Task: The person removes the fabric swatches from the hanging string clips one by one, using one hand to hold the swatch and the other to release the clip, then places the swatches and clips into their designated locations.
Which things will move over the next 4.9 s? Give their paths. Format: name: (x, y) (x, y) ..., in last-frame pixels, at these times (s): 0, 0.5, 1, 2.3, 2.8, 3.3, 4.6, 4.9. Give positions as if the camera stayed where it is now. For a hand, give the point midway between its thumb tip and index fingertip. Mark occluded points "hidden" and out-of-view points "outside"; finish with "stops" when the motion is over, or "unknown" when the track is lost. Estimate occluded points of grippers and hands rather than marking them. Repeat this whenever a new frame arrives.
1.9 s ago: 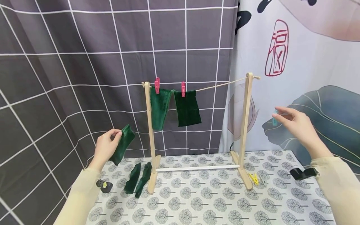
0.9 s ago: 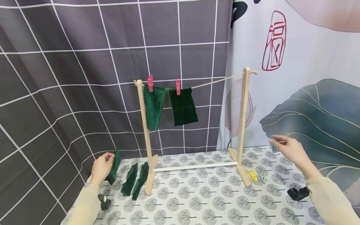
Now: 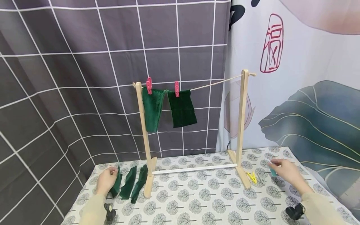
light blue clothespin: (273, 171) (271, 178) stops
left hand: (117, 171) (120, 176) (121, 178) stops
right hand: (274, 162) (271, 170) (270, 172) (270, 171) (271, 170) (275, 159) (258, 123) (251, 114)

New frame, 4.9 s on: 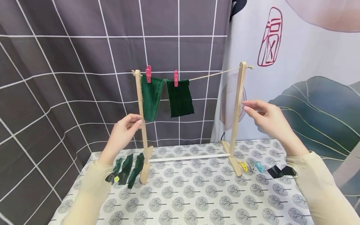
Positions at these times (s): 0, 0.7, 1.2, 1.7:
left hand: (143, 121) (163, 104) (169, 95) (171, 92)
right hand: (247, 106) (209, 82) (188, 72) (177, 72)

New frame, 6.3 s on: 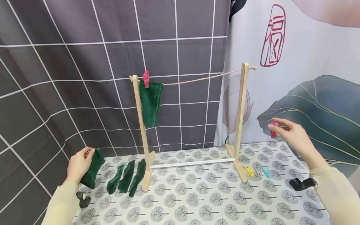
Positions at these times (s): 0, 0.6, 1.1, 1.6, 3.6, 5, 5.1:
dark green fabric swatch: (93, 167) (95, 178) (102, 181) (103, 181) (92, 188) stops
pink clothespin: (273, 130) (280, 154) (281, 167) hidden (279, 173) stops
left hand: (94, 150) (92, 163) (100, 170) (101, 175) (96, 172) (136, 110) (139, 104)
right hand: (274, 123) (282, 147) (282, 158) unknown

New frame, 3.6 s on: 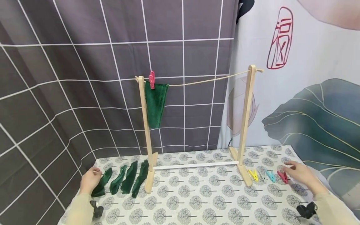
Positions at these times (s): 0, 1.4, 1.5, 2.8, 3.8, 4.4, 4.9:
green fabric swatch: (156, 104) (156, 104) (156, 104) (159, 105) (163, 107) (164, 107) (162, 105)
pink clothespin: (152, 80) (152, 80) (152, 80) (152, 80) (158, 82) (161, 82) (167, 77)
left hand: (99, 172) (140, 111) (144, 105) (152, 88) (155, 90) stops

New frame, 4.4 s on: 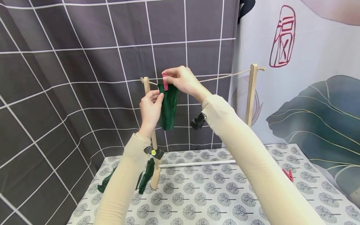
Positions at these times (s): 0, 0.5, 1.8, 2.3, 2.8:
green fabric swatch: (168, 107) (166, 105) (154, 124) (135, 135) (112, 153)
pink clothespin: (165, 82) (170, 77) (201, 86) (227, 102) (265, 115)
left hand: (163, 92) (161, 90) (150, 108) (134, 119) (112, 134)
right hand: (164, 75) (170, 71) (203, 82) (233, 97) (268, 109)

